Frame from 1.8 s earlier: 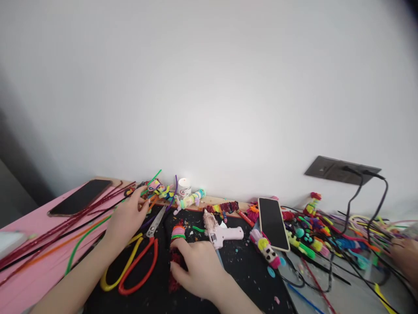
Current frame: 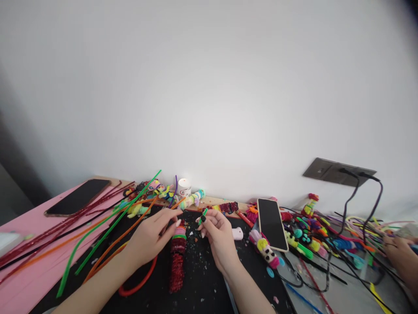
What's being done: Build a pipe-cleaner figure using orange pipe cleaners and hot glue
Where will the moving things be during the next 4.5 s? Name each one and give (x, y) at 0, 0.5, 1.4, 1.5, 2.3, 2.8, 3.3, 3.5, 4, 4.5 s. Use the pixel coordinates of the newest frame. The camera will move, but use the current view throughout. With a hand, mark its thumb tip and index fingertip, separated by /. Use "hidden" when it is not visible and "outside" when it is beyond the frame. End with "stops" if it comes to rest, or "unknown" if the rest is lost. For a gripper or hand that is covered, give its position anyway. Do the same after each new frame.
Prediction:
orange pipe cleaner: hidden hidden hidden hidden hidden (139, 204) (145, 202) (156, 226) (204, 241) (230, 260)
small green pipe cleaner scrap: (204, 215) (189, 236) stops
left hand: (175, 223)/(182, 214) (168, 223)/(171, 212) (169, 217)/(173, 205) (166, 212)/(167, 200) (147, 207)/(157, 195) (151, 200)/(156, 189) (148, 202)/(152, 194) (171, 221)/(177, 214) (176, 225)/(181, 211) (188, 237)/(184, 250)
right hand: (203, 218)/(204, 215) (198, 231)/(195, 222) (202, 229)/(196, 231) (203, 228)/(197, 231) (203, 228)/(198, 233) (203, 229)/(198, 234) (203, 231)/(196, 234) (197, 233)/(192, 224) (232, 206)/(232, 212) (212, 244)/(219, 261)

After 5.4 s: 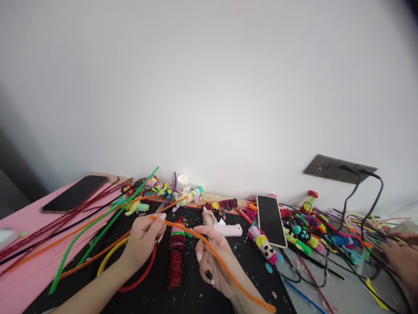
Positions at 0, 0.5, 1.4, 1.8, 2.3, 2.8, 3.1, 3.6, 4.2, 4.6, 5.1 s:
orange pipe cleaner: (213, 249) (192, 218) (116, 273) (119, 261) (118, 282) (144, 275) (150, 273) (171, 271) (149, 290) (142, 303) (196, 240)
left hand: (165, 214)/(153, 239) (147, 201)/(141, 221) (185, 240)/(172, 261) (177, 225)/(165, 249) (186, 245)/(179, 263) (185, 238)/(177, 254) (188, 242)/(186, 251) (186, 238)/(199, 231) (188, 240)/(195, 226) (188, 240)/(196, 230) (191, 245)/(198, 236)
right hand: (204, 237)/(195, 230) (223, 223)/(206, 226) (196, 243)/(193, 271) (208, 234)/(207, 254) (195, 248)/(192, 268) (199, 247)/(188, 245) (203, 242)/(191, 239) (213, 234)/(204, 230) (203, 242)/(193, 241) (201, 244)/(194, 247) (201, 243)/(197, 254)

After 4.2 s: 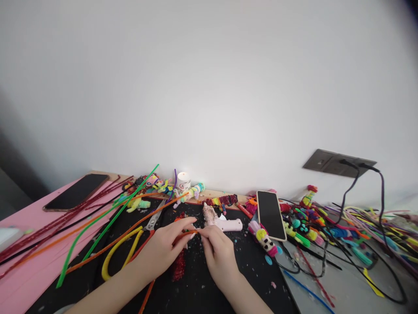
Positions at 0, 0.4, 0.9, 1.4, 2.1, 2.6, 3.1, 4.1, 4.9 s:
orange pipe cleaner: (153, 283) (147, 295) (198, 234) (152, 281) (151, 285) (195, 232) (194, 234) (184, 252) (186, 254)
pale pink hot glue gun: (219, 222) (219, 222) (219, 222) (214, 223) (230, 219) (216, 224) (215, 226) (226, 218) (217, 222)
left hand: (189, 234)/(196, 221) (190, 234)/(197, 225) (192, 239)/(200, 231) (183, 223)/(184, 212) (187, 227)/(191, 212) (195, 234)/(202, 219) (197, 235)/(202, 232) (192, 219)/(193, 235) (192, 222)/(192, 237)
right hand: (204, 237)/(194, 236) (202, 239)/(195, 242) (202, 238)/(198, 248) (230, 231)/(222, 214) (221, 224)/(221, 216) (207, 232)/(207, 226) (207, 231)/(208, 227) (215, 225)/(211, 231) (206, 231)/(209, 241)

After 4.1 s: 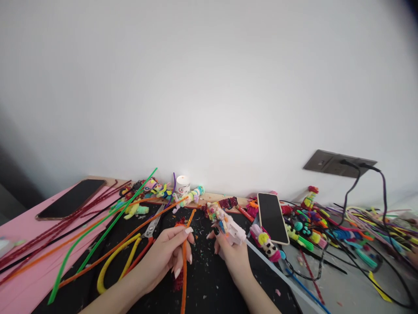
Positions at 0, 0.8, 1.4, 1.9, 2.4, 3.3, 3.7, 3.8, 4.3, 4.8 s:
orange pipe cleaner: (185, 262) (186, 263) (187, 263) (186, 263) (185, 263) (181, 264) (172, 264) (169, 264) (169, 274) (173, 279)
pale pink hot glue gun: (227, 224) (219, 228) (218, 228) (217, 228) (217, 229) (223, 226) (211, 235) (211, 236) (209, 235) (208, 231)
left hand: (192, 226)/(193, 243) (193, 228)/(193, 245) (192, 228)/(193, 245) (193, 229)/(192, 245) (191, 228)/(191, 245) (188, 226)/(187, 242) (182, 224)/(185, 236) (183, 226)/(184, 240) (193, 246)/(190, 268) (196, 258)/(198, 278)
right hand: (216, 231)/(213, 237) (207, 237)/(210, 248) (207, 237)/(210, 249) (207, 237)/(210, 248) (207, 237)/(210, 249) (218, 233)/(217, 229) (226, 245)/(214, 225) (226, 247)/(213, 227) (224, 236)/(215, 229) (215, 236)/(214, 256)

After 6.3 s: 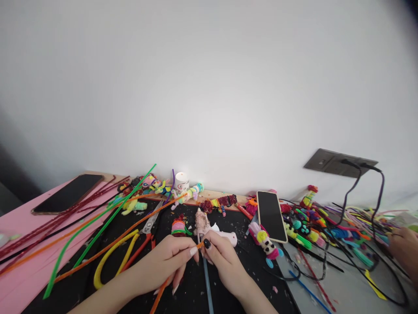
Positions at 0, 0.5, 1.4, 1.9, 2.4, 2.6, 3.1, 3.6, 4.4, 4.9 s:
orange pipe cleaner: (164, 285) (161, 291) stops

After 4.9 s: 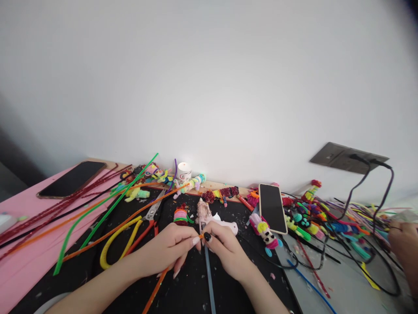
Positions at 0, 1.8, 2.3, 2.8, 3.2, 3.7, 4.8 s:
orange pipe cleaner: (163, 276) (164, 260) stops
pale pink hot glue gun: (210, 217) (214, 214) (216, 217) (218, 219) (219, 219) (217, 221) (216, 221)
left hand: (198, 238)/(198, 253) (186, 214)/(188, 221) (185, 215)/(188, 223) (186, 215)/(189, 222) (186, 214)/(188, 221) (186, 215)/(188, 224) (185, 215)/(185, 228)
right hand: (205, 234)/(204, 249) (217, 226)/(213, 212) unknown

